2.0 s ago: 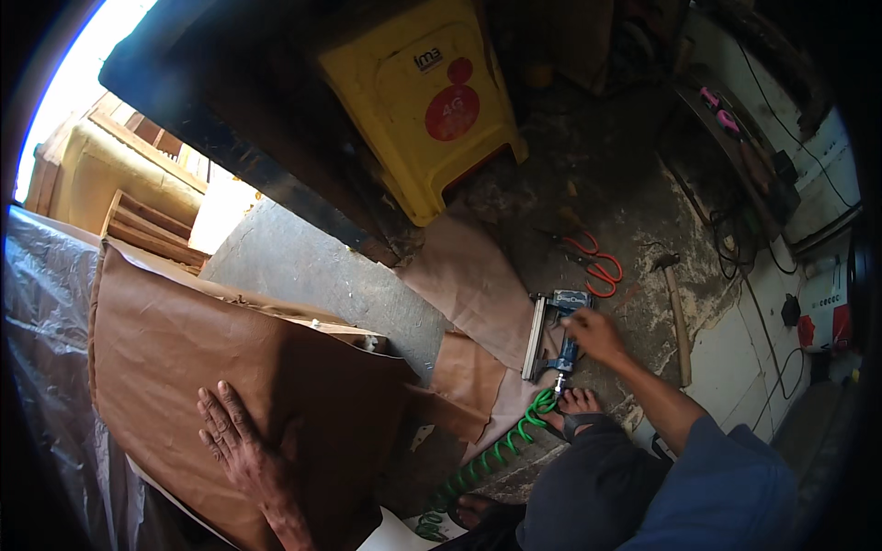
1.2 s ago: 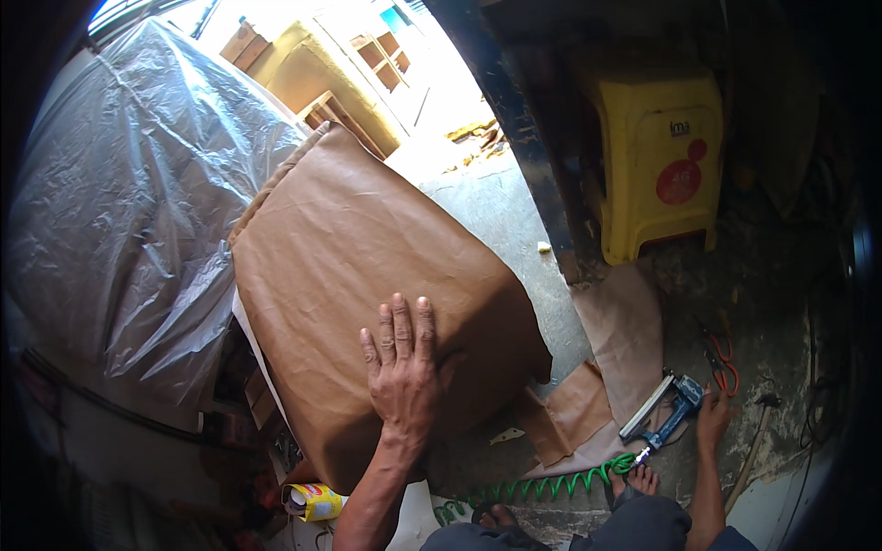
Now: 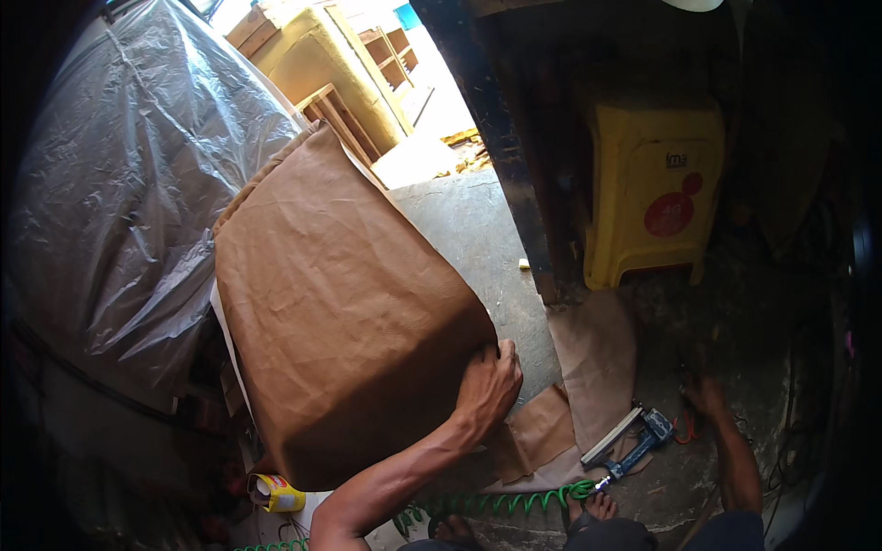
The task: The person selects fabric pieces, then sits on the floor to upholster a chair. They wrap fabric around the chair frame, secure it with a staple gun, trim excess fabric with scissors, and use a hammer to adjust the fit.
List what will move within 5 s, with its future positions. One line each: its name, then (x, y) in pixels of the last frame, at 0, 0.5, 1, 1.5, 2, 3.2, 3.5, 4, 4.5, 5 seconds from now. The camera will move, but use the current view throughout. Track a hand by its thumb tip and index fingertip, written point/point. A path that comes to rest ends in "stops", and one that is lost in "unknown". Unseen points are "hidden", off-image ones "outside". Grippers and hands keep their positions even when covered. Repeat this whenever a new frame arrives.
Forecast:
orange-handled scissors: (685, 424) (685, 424) (685, 424) (676, 430) (681, 441) (484, 343) (479, 348) (446, 373) (407, 401) (371, 420)
brown leather cover sheet: (345, 303) (340, 304) (346, 315) (353, 314) (355, 310) (349, 315) (346, 317) (340, 320) (334, 323) (333, 324)
left hand: (506, 367)/(502, 359) (502, 380)/(500, 371) (511, 393)/(517, 378) (531, 391)/(529, 383) (525, 378)/(526, 371) (545, 399)/(547, 387) (550, 406)/(552, 394) (556, 422)/(561, 404) (564, 436)/(566, 424) (568, 452)/(573, 436)
right hand: (684, 392)/(691, 365) (690, 393)/(700, 377) (682, 412)/(700, 390) (694, 430)/(703, 411) (693, 436)/(701, 433) (548, 352)/(550, 307) (540, 355)/(545, 311) (514, 376)/(523, 331) (494, 396)/(510, 346) (470, 413)/(479, 370)

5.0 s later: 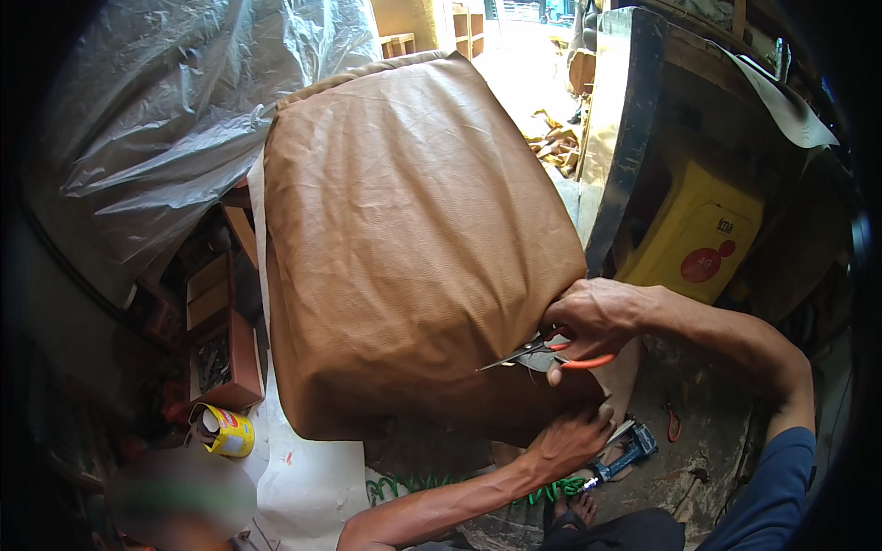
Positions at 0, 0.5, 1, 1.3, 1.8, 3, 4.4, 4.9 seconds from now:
orange-handled scissors: (539, 350) (506, 366) (450, 390) (425, 399) (376, 418) (566, 303) (626, 278) (443, 434)
brown leather cover sheet: (416, 248) (410, 242) (413, 234) (416, 231) (416, 225) (388, 224) (385, 212) (341, 207)
wide brown leather offcut: (565, 402) (560, 421) (546, 437) (538, 442) (528, 468) (433, 459) hidden hidden
left hand: (596, 439)/(604, 424) (598, 465)/(609, 447) (604, 470)/(607, 459) (601, 486)/(606, 476) (606, 505)/(608, 499) (347, 438)/(354, 443) (311, 385)/(325, 389) (288, 392)/(305, 414)
right hand: (554, 376)/(555, 338) (519, 403)/(528, 358) (462, 424)/(489, 374) (432, 432)/(463, 383) (378, 453)/(407, 403) (531, 298)/(565, 265) (601, 286)/(620, 280) (423, 419)/(432, 409)

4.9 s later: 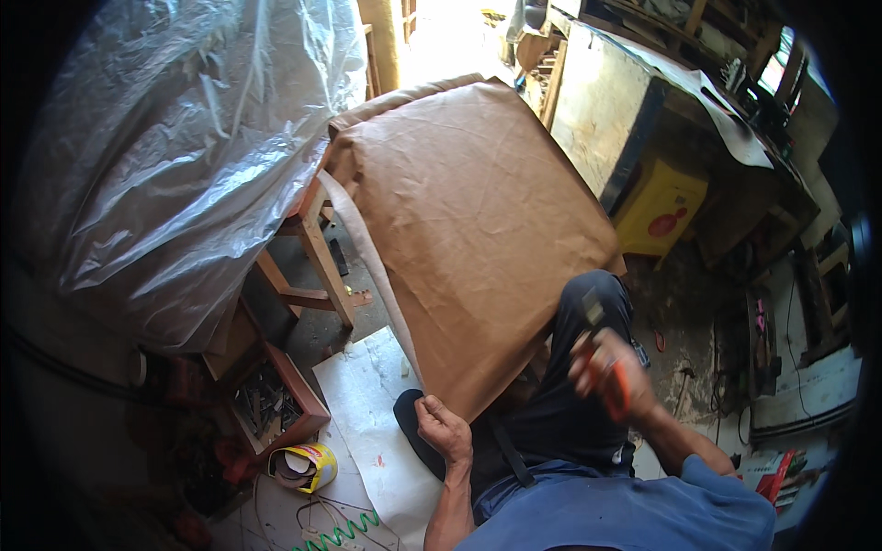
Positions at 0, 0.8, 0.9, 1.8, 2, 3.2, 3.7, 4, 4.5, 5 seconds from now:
orange-handled scissors: (606, 361) (513, 416) (508, 412) (493, 377) (472, 342) (370, 193) (414, 225) (425, 247) (393, 228) (378, 212)
brown leather cover sheet: (469, 234) (474, 232) (472, 231) (461, 223) (458, 221) (426, 195) (455, 177) (465, 175) stops
long brown leather strip: hidden hidden hidden hidden hidden (429, 330) (382, 226) (385, 207) (369, 217) (368, 213)
left hand: (428, 396)/(441, 408) (424, 396)/(435, 411) (424, 397)/(434, 411) (427, 404)/(441, 416) (422, 410)/(437, 422) (388, 437)/(408, 446) (340, 240)/(332, 238) (351, 176)/(358, 174) (322, 167)/(318, 187) (319, 168)/(317, 186)
right hand: (594, 358)/(583, 354) (506, 428)/(509, 428) (503, 426)/(507, 424) (486, 383)/(493, 396) (463, 344)/(472, 370) (351, 178)/(374, 208) (401, 218)/(414, 245) (416, 245)/(427, 267) (383, 218)/(399, 256) (366, 201)/(381, 237)

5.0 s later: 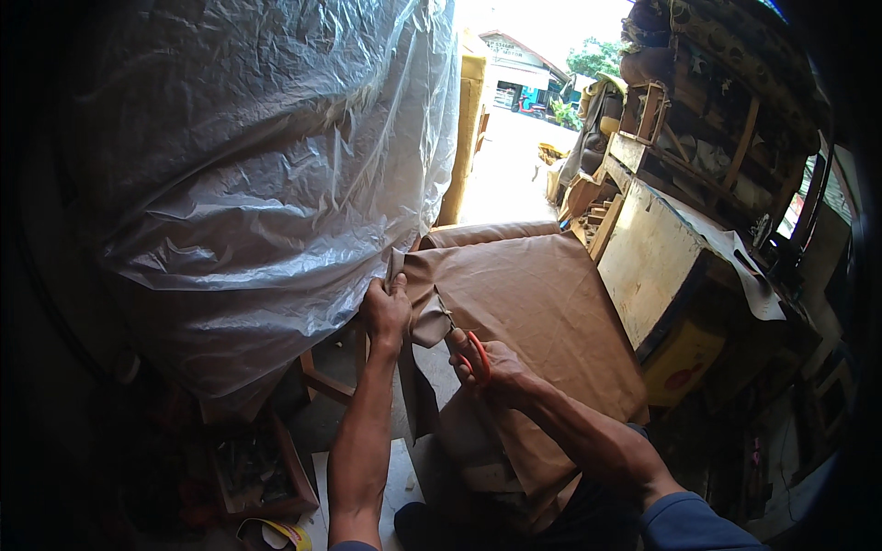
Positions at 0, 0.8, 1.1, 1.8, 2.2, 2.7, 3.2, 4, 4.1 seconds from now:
orange-handled scissors: (460, 340) (448, 303) (444, 294) (440, 292) (478, 339) (661, 408) (672, 445) (710, 425) (702, 416)
brown leather cover sheet: (537, 317) (538, 315) (539, 315) (545, 319) (550, 312) (541, 344) (567, 369) (550, 284) (590, 331)
long brown leather strip: (419, 328) (419, 320) (416, 320) (399, 325) (378, 383) (350, 459) stops
left hand: (402, 273)/(391, 289) (398, 271)/(389, 287) (394, 273)/(391, 290) (388, 292)/(390, 305) (383, 384)/(347, 343) (537, 488)/(560, 478) (569, 528)/(591, 516) (307, 104)/(284, 121) (463, 436)/(375, 409)
right hand: (456, 328)/(454, 363) (444, 284)/(441, 319) (425, 318)/(430, 298) (445, 272)/(435, 316) (472, 338)/(466, 359) (652, 400)/(651, 403) (673, 433)/(667, 440) (709, 416)/(701, 419) (697, 415)/(693, 412)

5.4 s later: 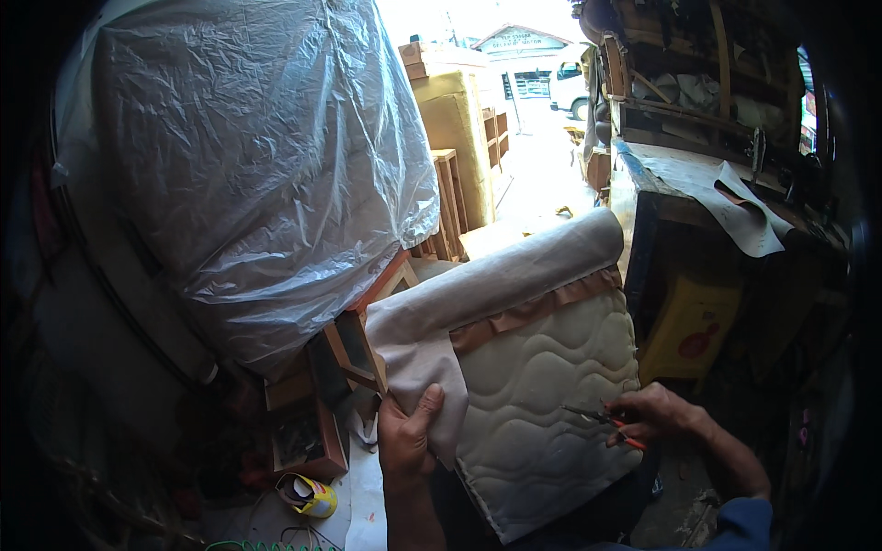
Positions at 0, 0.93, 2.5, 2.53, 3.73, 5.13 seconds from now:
orange-handled scissors: (611, 423) (491, 332) (438, 462) (466, 457) hidden hidden
blue pneumatic staple gun: hidden hidden hidden hidden (641, 488) (537, 415)
brown leather cover sheet: (489, 287) (476, 305) (503, 292) (503, 292) (505, 274) (504, 309)
padded wooden chair frame: (544, 399) (545, 426) (568, 366) (568, 366) (585, 373) (580, 362)
small brown leather scrap: (438, 399) (460, 408) (290, 486) (299, 476) hidden (355, 472)
left hand: (434, 388)/(425, 369) (438, 429)/(445, 410) (315, 492)/(296, 477) (306, 482)/(275, 472) (319, 338)/(331, 327) (430, 362)/(397, 336)
right hand: (611, 443)/(608, 417) (514, 338)/(502, 313) (457, 454)/(453, 430) (491, 451)/(493, 425) (628, 485)/(637, 493) (523, 464)/(521, 432)

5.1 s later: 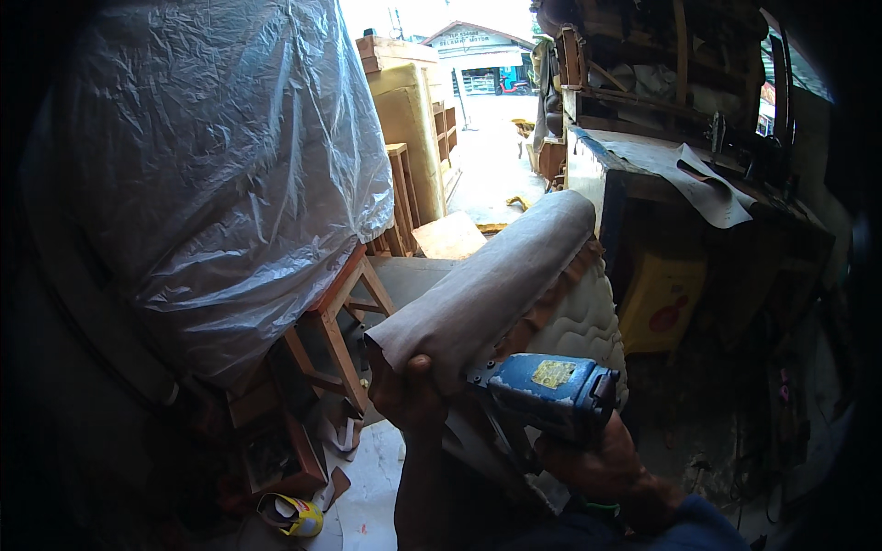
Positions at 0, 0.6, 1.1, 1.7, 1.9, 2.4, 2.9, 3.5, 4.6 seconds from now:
blue pneumatic staple gun: (544, 394) (547, 404) (563, 382) (549, 406) (557, 392) (560, 386) (567, 370) (564, 374) (578, 346)
brown leather cover sheet: (489, 289) (490, 287) (490, 285) (489, 286) (492, 287) (491, 288) (496, 286) (499, 285) (504, 277)
padded wooden chair frame: (572, 337) (575, 338) (576, 329) (574, 343) (579, 337) (577, 336) (582, 327) (587, 332) (595, 307)
left hand: (419, 353)/(376, 329) (426, 360)/(373, 337) (415, 362)/(368, 343) (411, 369)/(360, 348) (413, 364)/(362, 344) (410, 370)/(363, 354) (402, 375)/(358, 362) (396, 380)/(375, 366) (387, 379)/(358, 375)
right hand: (540, 448)/(530, 415) (535, 461)/(530, 419) (549, 440)/(549, 393) (533, 460)/(528, 425) (543, 449)/(541, 407) (544, 444)/(542, 398) (556, 424)/(556, 383) (553, 424)/(556, 387) (569, 395)/(571, 356)

